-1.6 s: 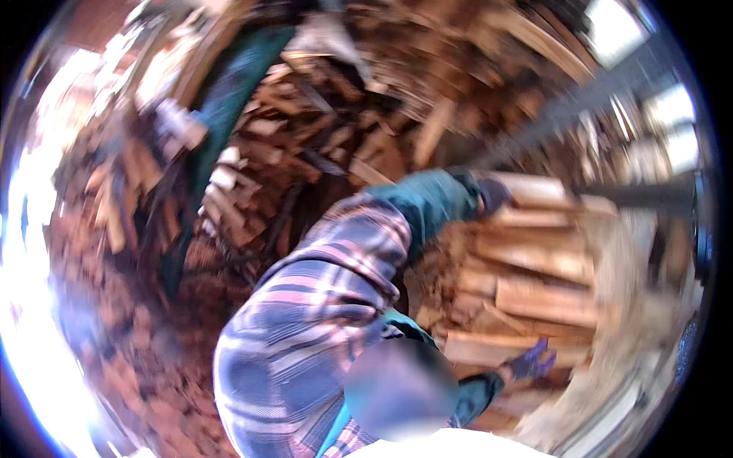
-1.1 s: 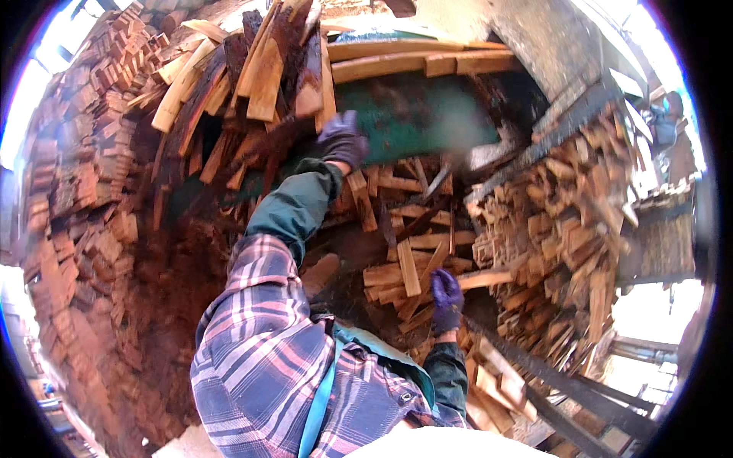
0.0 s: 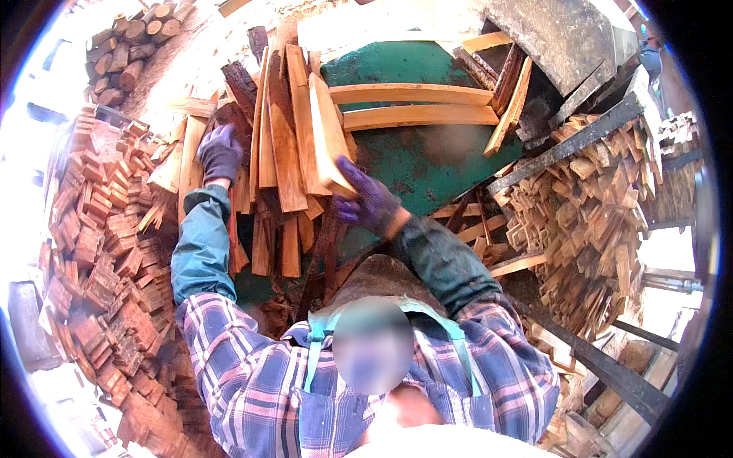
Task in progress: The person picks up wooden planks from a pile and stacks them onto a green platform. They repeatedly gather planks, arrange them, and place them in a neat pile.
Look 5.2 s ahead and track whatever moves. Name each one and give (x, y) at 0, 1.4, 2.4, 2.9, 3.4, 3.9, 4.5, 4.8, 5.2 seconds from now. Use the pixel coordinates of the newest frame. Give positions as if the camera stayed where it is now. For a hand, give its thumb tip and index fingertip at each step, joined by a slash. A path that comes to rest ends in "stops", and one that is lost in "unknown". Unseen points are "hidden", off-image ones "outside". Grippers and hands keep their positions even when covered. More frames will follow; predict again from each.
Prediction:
bunch of light wooden planks: (330, 132) (373, 160) (352, 144) (398, 141) (400, 139) (388, 151) (388, 154) (388, 154) (391, 168)
dark reddish bark plank: (507, 78) (507, 78) (507, 78) (507, 78) (466, 89) (444, 118) stops
light wooden plank: (510, 105) (510, 105) (510, 105) (510, 105) (510, 105) (491, 134) (462, 142) (462, 142) (468, 128)
tan wooden plank: hidden hidden hidden hidden hidden hidden (482, 94) (409, 70) (366, 88)
left hand: (232, 136)/(232, 125) (379, 172)/(380, 176) (368, 169)/(358, 165) (408, 163)/(385, 150) (406, 161)/(382, 146) (391, 180)/(364, 160) (394, 176)/(366, 158) (393, 178)/(363, 159) (395, 161)/(383, 155)
right hand: (349, 161)/(336, 180) (390, 240)/(392, 240) (434, 115)/(411, 137) (430, 152)/(429, 144) (447, 152)/(457, 133) (480, 158)/(496, 152) (490, 135)/(501, 126) (465, 154)/(485, 144) (476, 176)/(476, 170)

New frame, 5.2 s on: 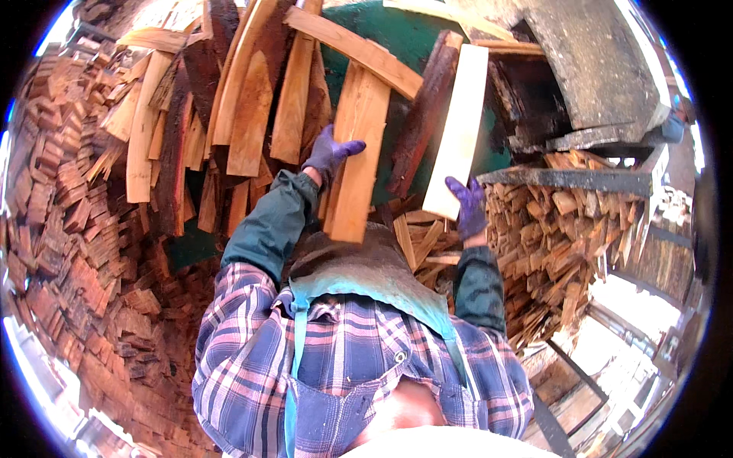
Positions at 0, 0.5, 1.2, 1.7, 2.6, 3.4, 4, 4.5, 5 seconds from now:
bunch of light wooden planks: (357, 149) (247, 196) (34, 341) hidden hidden hidden hidden hidden hidden
dark reddish bark plank: (424, 111) (424, 111) (424, 111) (424, 111) (434, 83) hidden hidden hidden hidden
light wooden plank: (458, 129) (337, 80) hidden hidden hidden hidden hidden hidden hidden
tan wooden plank: (355, 52) (355, 52) (355, 52) (355, 52) (336, 3) (344, 17) hidden hidden hidden
bark-edged plank: hidden hidden hidden (488, 85) (488, 85) (488, 85) (488, 85) (488, 85) (434, 85)
reddish wood slab: hidden hidden hidden (530, 56) (530, 56) (530, 56) (506, 87) (515, 89) (493, 117)
pale wooden plank: hidden hidden hidden (526, 41) (526, 41) (526, 41) (507, 67) (491, 89) (481, 92)
dark bark slab: hidden hidden hidden hidden (269, 43) (281, 60) stops
left hand: (365, 141)/(355, 128) (245, 189)/(241, 157) unknown
right hand: (449, 183)/(452, 174) (358, 160)/(350, 140) (45, 300)/(37, 319) (291, 176)/(286, 172) (419, 121)/(441, 103) (478, 80)/(473, 83) (470, 109)/(453, 110) (474, 131)/(460, 131) (436, 168)/(428, 170)

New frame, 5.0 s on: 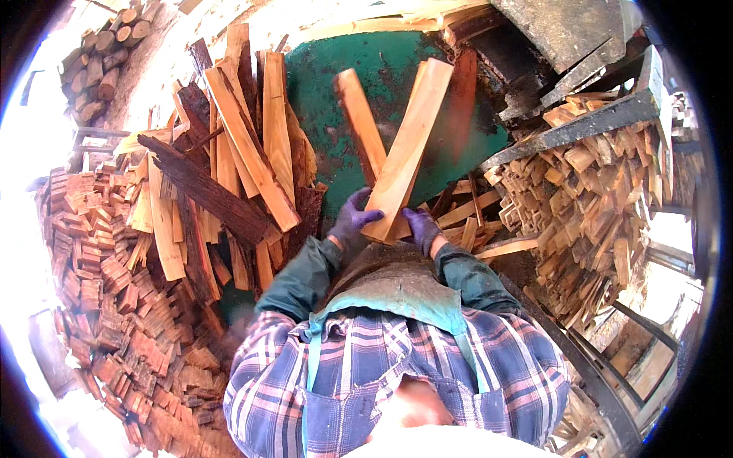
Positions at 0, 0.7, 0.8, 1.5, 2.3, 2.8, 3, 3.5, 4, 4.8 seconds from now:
bark-edged plank: (362, 126) (265, 132) (265, 132) (265, 132) (265, 132) hidden hidden hidden hidden hidden
reddish wood slab: (409, 149) (300, 181) (289, 191) (321, 167) (323, 154) (345, 117) (346, 141) (332, 147) (351, 165) (449, 126)
pale wooden plank: (364, 142) (340, 166) (328, 167) (589, 101) hidden hidden hidden hidden hidden hidden
honey-coloured plank: hidden hidden (312, 140) (339, 146) (314, 126) (247, 142) (128, 211) hidden hidden hidden
bunch of long pale planks: hidden hidden hidden hidden hidden hidden hidden hidden (380, 58) (404, 49)
left hand: (382, 211)/(370, 186) (371, 229)/(383, 218) (369, 235)/(379, 219) (347, 207)/(370, 205) (349, 204)/(363, 194) (290, 223)/(292, 201) (205, 264)/(197, 235) (86, 354)/(81, 353) (234, 189)/(243, 178) (360, 97)/(345, 85)
right hand: (399, 207)/(397, 208) (366, 227)/(386, 217) (349, 230)/(363, 206) (518, 227)/(557, 184) (380, 151)/(383, 130) (361, 164)/(369, 134) (366, 163)/(365, 153) (359, 165)/(346, 166) (374, 202)/(373, 192) (454, 139)/(454, 130)

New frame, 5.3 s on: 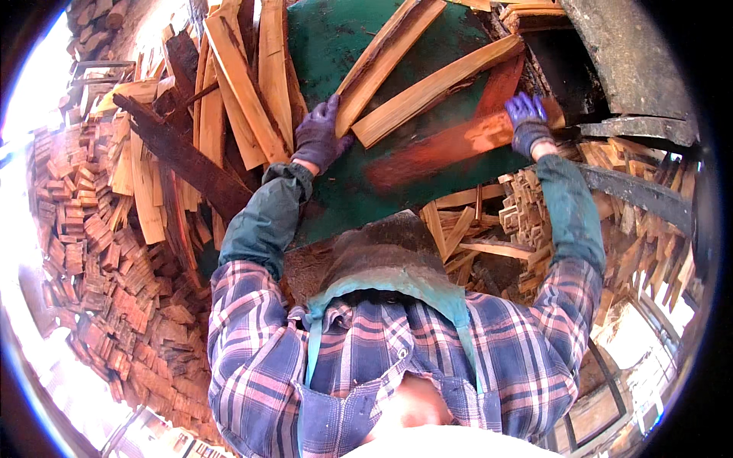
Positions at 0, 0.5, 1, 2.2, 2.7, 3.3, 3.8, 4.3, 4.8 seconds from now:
reddish wood slab: (464, 143) (474, 246) hidden hidden hidden hidden hidden hidden hidden
bunch of long pale planks: (384, 60) (359, 111) (373, 112) (383, 80) (356, 82) (321, 31) (378, 3) (459, 39) (366, 97)
thick bark-edged plank: hidden hidden hidden hidden hidden (478, 15) (482, 36) (479, 42) (429, 70)
left hand: (351, 136)/(334, 96) (352, 141)/(329, 113) (361, 146)/(355, 139) (370, 134)/(366, 110) (361, 148)/(350, 120) (330, 158)/(284, 122) (353, 131)/(321, 92) (427, 98)/(414, 74) (341, 156)/(373, 162)
right hand: (515, 134)/(507, 103) (440, 300)/(461, 298) (412, 197)/(412, 191) (454, 236)/(455, 228) (678, 233)/(685, 219) (461, 4)/(463, 19) (456, 32)/(459, 41) (449, 70)/(448, 74) (397, 109)/(390, 115)

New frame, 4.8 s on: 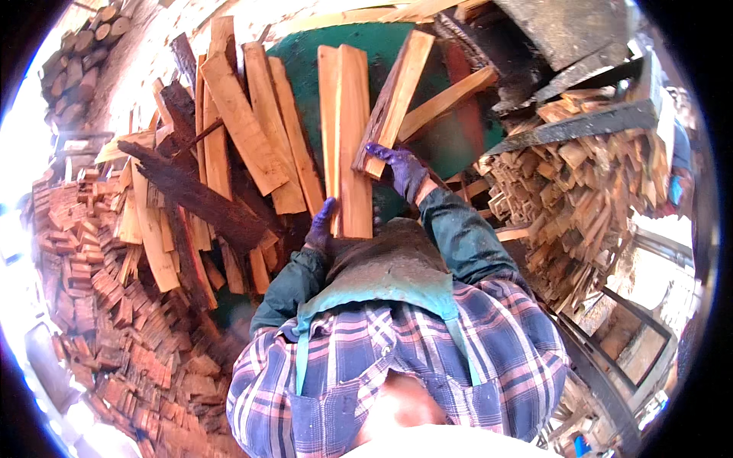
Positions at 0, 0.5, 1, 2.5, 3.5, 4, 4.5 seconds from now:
bunch of long pale planks: (345, 140) (350, 140) (340, 133) (119, 288) (28, 327) hidden hidden
thick bark-edged plank: (395, 103) (613, 174) (650, 203) hidden hidden hidden hidden
long light plank: hidden hidden hidden (116, 256) (57, 260) (255, 147) (407, 132)
bunch of bark-edged planks: hidden hidden hidden hidden hidden (337, 50) (303, 21)
left hand: (330, 198)/(360, 198) (332, 194)/(350, 193) (322, 188)/(333, 187) (219, 342)/(194, 290) (29, 335)/(20, 314) (207, 140)/(217, 130) (296, 75)/(276, 56)
right hand: (374, 145)/(368, 151) (562, 239)/(569, 220) (616, 222)/(619, 225) (168, 291)/(149, 251) (102, 301)/(88, 251) (272, 201)/(274, 152) (392, 162)/(387, 159)

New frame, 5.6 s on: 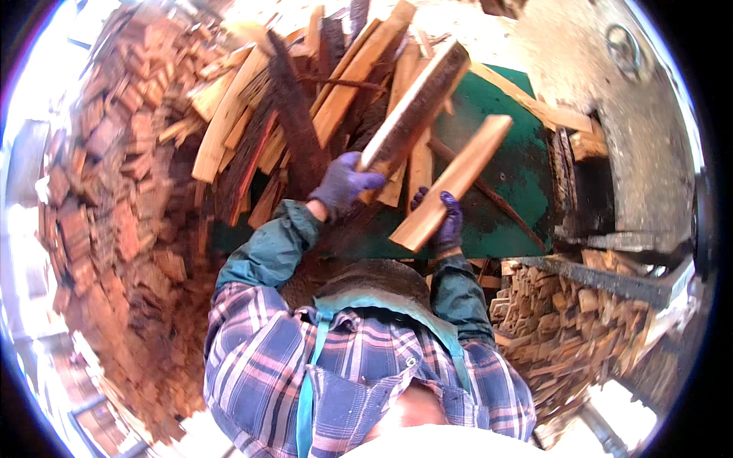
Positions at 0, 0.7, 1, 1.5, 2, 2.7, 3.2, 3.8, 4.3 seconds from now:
narrow tan plank: (452, 183) (414, 143) (397, 127) stops
bunch of bark-edged planks: (412, 114) (370, 123) (239, 140) (198, 164) (175, 230) (217, 243) (129, 455) (219, 419) hidden
left hand: (384, 179)/(377, 167) (377, 207)/(370, 174) (310, 162)/(306, 142) (272, 157)/(274, 141) (286, 192)/(285, 174) (305, 238)/(299, 219) (228, 305)/(203, 293) (245, 423)/(240, 425) (260, 259)/(254, 249)
right hand: (442, 190)/(419, 185) (398, 153)/(395, 140) (318, 125)/(331, 109) (302, 165)/(315, 134) (301, 153)/(300, 156) (297, 165)/(293, 170) (174, 281)/(167, 265) (248, 290)/(234, 290) (335, 233)/(334, 226)

